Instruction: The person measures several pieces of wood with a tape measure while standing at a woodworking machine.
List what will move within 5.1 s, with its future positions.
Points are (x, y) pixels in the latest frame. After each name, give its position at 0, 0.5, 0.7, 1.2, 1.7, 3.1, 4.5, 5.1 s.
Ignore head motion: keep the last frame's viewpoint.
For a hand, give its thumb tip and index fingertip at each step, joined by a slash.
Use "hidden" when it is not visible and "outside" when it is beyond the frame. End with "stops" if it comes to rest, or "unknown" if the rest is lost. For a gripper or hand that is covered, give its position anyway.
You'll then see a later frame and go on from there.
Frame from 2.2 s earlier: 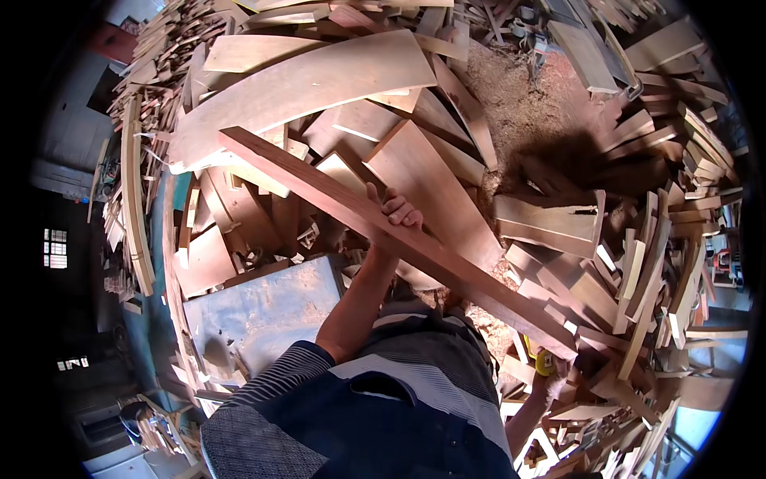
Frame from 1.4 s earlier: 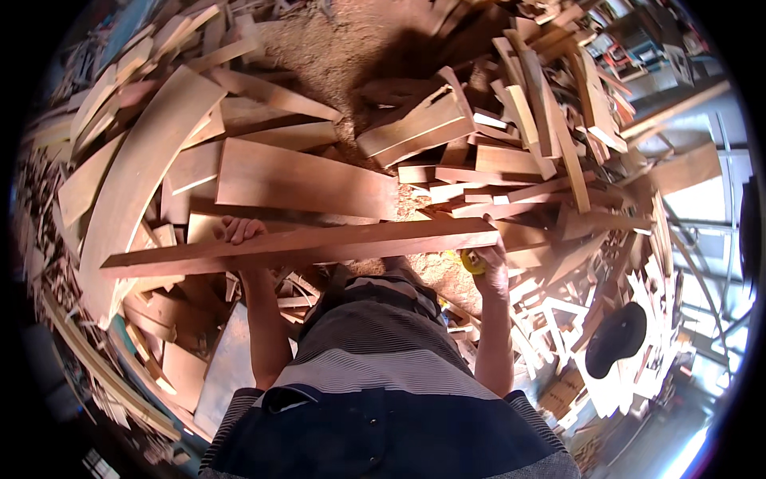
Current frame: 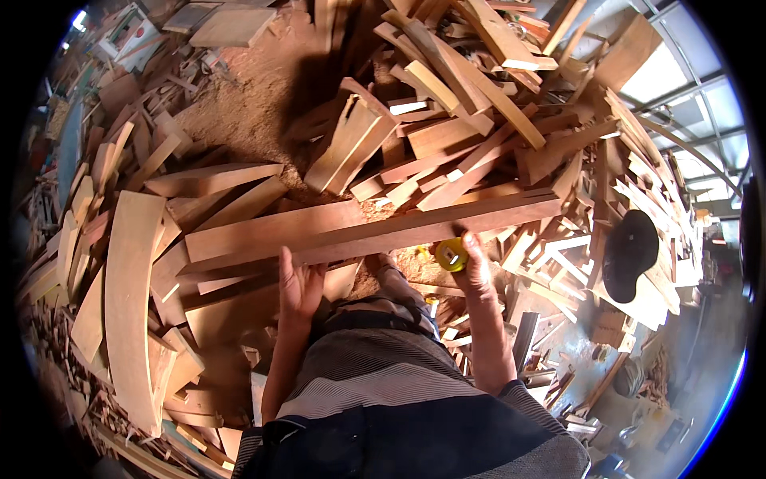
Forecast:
long reddish wooden plank: (373, 237) (332, 242) (315, 246) (297, 235) (322, 244) (382, 375) (390, 361) (390, 361)
yellow tape measure: (451, 254) (437, 256) (431, 246) (424, 206) (426, 142) (314, 334) (389, 351) (255, 338)
left hand: (281, 250)/(300, 232) (271, 263)/(280, 246) (280, 270)/(283, 258) (297, 246)/(295, 240) (345, 241)/(337, 233) (461, 374)/(459, 371) (434, 388)/(432, 384) (508, 419)/(515, 414)
right hand: (467, 236)/(448, 226) (456, 231)/(441, 220) (445, 212)/(427, 215) (426, 168)/(404, 182) (414, 107)/(394, 122) (292, 356)/(308, 353) (405, 351)/(392, 350) (267, 335)/(254, 343)

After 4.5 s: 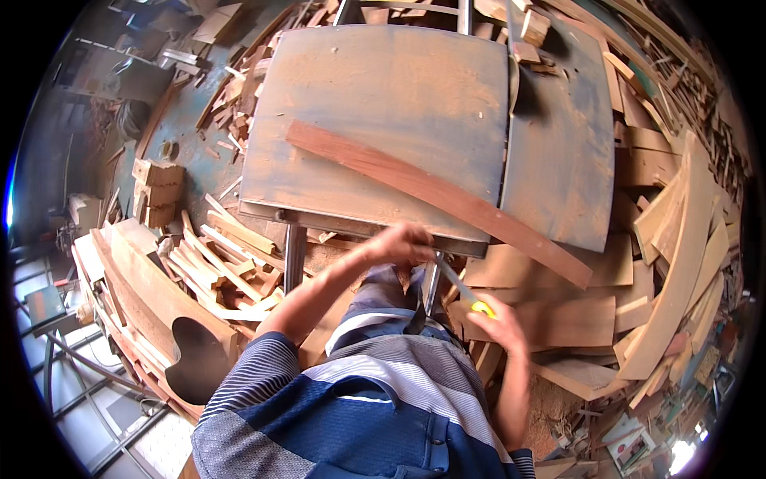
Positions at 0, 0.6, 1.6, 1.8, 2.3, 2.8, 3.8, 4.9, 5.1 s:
long reddish wooden plank: (440, 194) (440, 194) (440, 194) (440, 194) (453, 197) (454, 201) (472, 263) (461, 214) (462, 214)
yellow tape measure: (483, 310) (590, 289) (563, 285) (498, 274) (468, 298) (436, 359) hidden (551, 277) hidden
left hand: (431, 254)/(430, 252) (286, 125)/(277, 135) (287, 123)/(280, 134) (286, 123)/(281, 131) (390, 196)/(398, 167) (414, 193)/(409, 196) (414, 274)/(397, 280) (415, 236)/(415, 197) (413, 226)/(414, 195)
right hand: (471, 316)/(476, 297) (580, 293)/(592, 280) (552, 288)/(561, 272) (486, 279)/(494, 263) (454, 293)/(463, 287) (446, 351)/(443, 346) (485, 332)/(480, 332) (551, 252)/(555, 227) (548, 239)/(555, 211)

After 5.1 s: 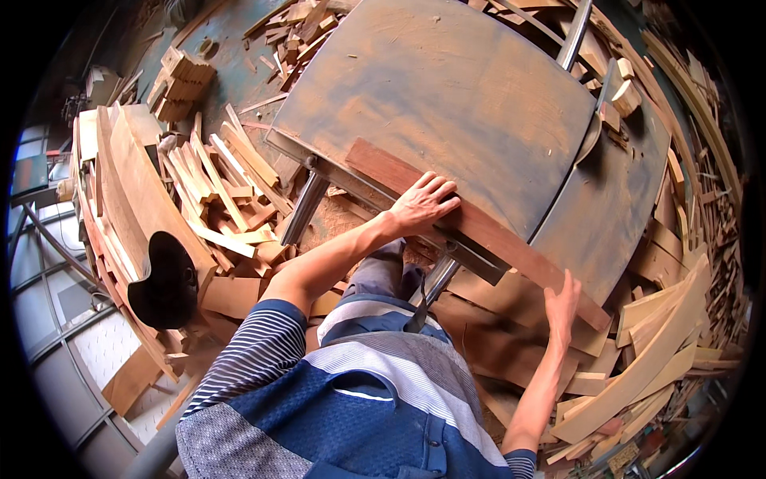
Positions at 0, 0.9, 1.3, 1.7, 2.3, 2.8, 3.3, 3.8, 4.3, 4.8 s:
long reddish wooden plank: (481, 229) (476, 248) (477, 260) (478, 266) (493, 270) (496, 277) (476, 253) (493, 244) stops
yellow tape measure: hidden hidden hidden hidden hidden hidden (550, 316) (508, 332) (459, 348) (469, 317)
left hand: (440, 226)/(456, 198) (443, 219)/(454, 205) (443, 228)/(456, 210) (444, 229)/(456, 213) (465, 238)/(467, 230) (463, 244)/(469, 235) (442, 227)/(457, 217) (453, 331)/(455, 324) (456, 344)/(458, 335) (461, 311)/(469, 302)
right hand: (551, 289)/(569, 269) (542, 305)/(558, 276) (545, 309)/(560, 280) (546, 309)/(561, 281) (558, 317)/(572, 290) (562, 321)/(575, 295) (542, 302)/(567, 281) (431, 333)/(470, 294) (447, 355)/(458, 322) (449, 325)/(475, 295)

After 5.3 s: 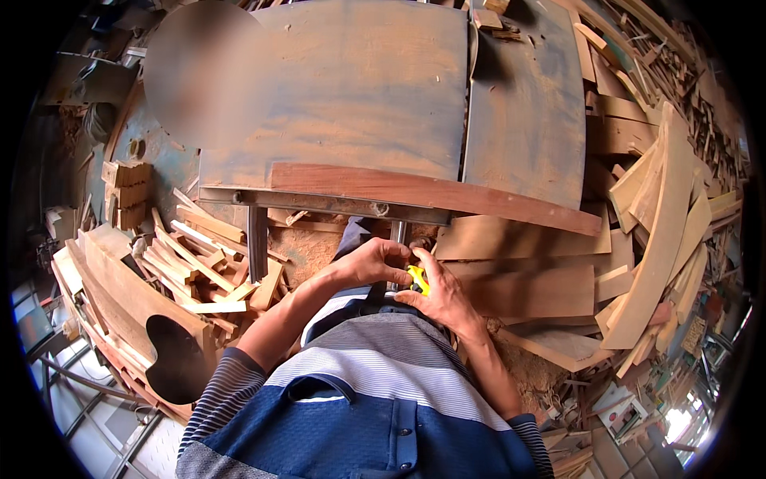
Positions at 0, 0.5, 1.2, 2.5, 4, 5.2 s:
yellow tape measure: (419, 280) (521, 253) (518, 202) (499, 293) (532, 255) (552, 113)
left hand: (411, 278)/(412, 268) (274, 169)/(272, 168) (271, 163)/(270, 166) (366, 216)/(359, 183) (369, 201)/(369, 169) (371, 205)/(371, 174)
right hand: (397, 294)/(420, 249) (513, 250)/(517, 236) (504, 198)/(509, 195) (479, 273)/(476, 271) (532, 231)/(532, 229) (511, 222)/(515, 189)

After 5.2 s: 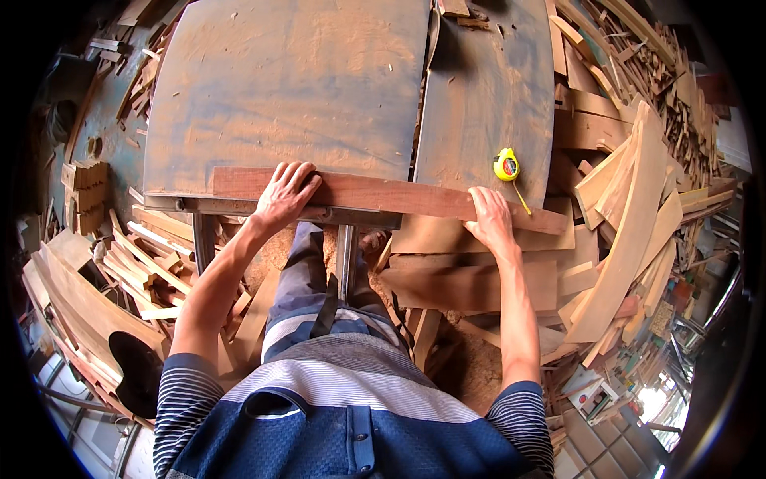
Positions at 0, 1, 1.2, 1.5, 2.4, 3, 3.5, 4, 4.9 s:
long reddish wooden plank: (389, 195) (406, 143) (408, 121) (412, 89) (353, 37) (334, 85) (318, 149) stops
yellow tape measure: (506, 165) (506, 165) (506, 165) (506, 165) (506, 165) (506, 165) (521, 61) (480, 176) (483, 174)
shorter reddish wooden board: hidden hidden hidden hidden (503, 79) (507, 137) stops
grey metal sliding saw table: (287, 93) (307, 41) (310, 23) (313, 2) outside (308, 14) (306, 71) (294, 64) (294, 64)
left hand: (317, 208)/(316, 175) (321, 152)/(322, 119) (325, 129)/(327, 96) (329, 96)/(334, 64) (340, 54)/(344, 26) (333, 108)/(333, 75) (315, 161)/(326, 141) (351, 177)/(340, 147) (214, 140)/(209, 148)
right hand: (469, 222)/(473, 189) (496, 178)/(500, 146) (499, 156)/(503, 125) (503, 128)/(506, 98) (507, 96)/(507, 69) (511, 153)/(512, 126) (512, 70)/(524, 60) (501, 169)/(475, 162) (480, 190)/(475, 162)

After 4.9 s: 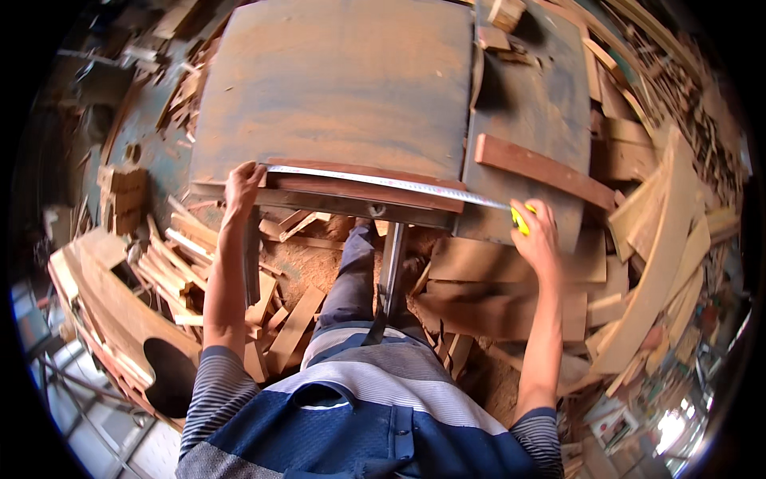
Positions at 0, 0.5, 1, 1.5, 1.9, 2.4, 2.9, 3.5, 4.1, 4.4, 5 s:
long reddish wooden plank: (364, 187) (364, 187) (364, 187) (366, 185) (364, 185) (361, 185) (355, 181) (365, 181) (369, 168) (370, 141) (377, 107)
yellow tape measure: (522, 218) (512, 212) (516, 254) (548, 222) stops
shorter reddish wooden board: (547, 171) (547, 171) (547, 171) (547, 171) (542, 175) (420, 159) (375, 149) (383, 152) (388, 144) (390, 116) (388, 82)
grey metal sliding saw table: (337, 93) (337, 93) (337, 93) (337, 93) (337, 93) (337, 93) (337, 93) (337, 93) (347, 76) (347, 57) (355, 34)
left hand: (261, 167)/(256, 173) (266, 163)/(257, 168) (348, 203)/(344, 179) (339, 199)/(344, 187) unknown
right hand: (518, 230)/(515, 203) (504, 224)/(500, 200) (504, 264)/(525, 230) (546, 217)/(562, 192) (562, 199)/(569, 171) (454, 187)/(459, 150) (398, 165)/(398, 135) (385, 170)/(390, 138) (387, 179)/(385, 134) (392, 156)/(389, 106) (399, 122)/(395, 72)

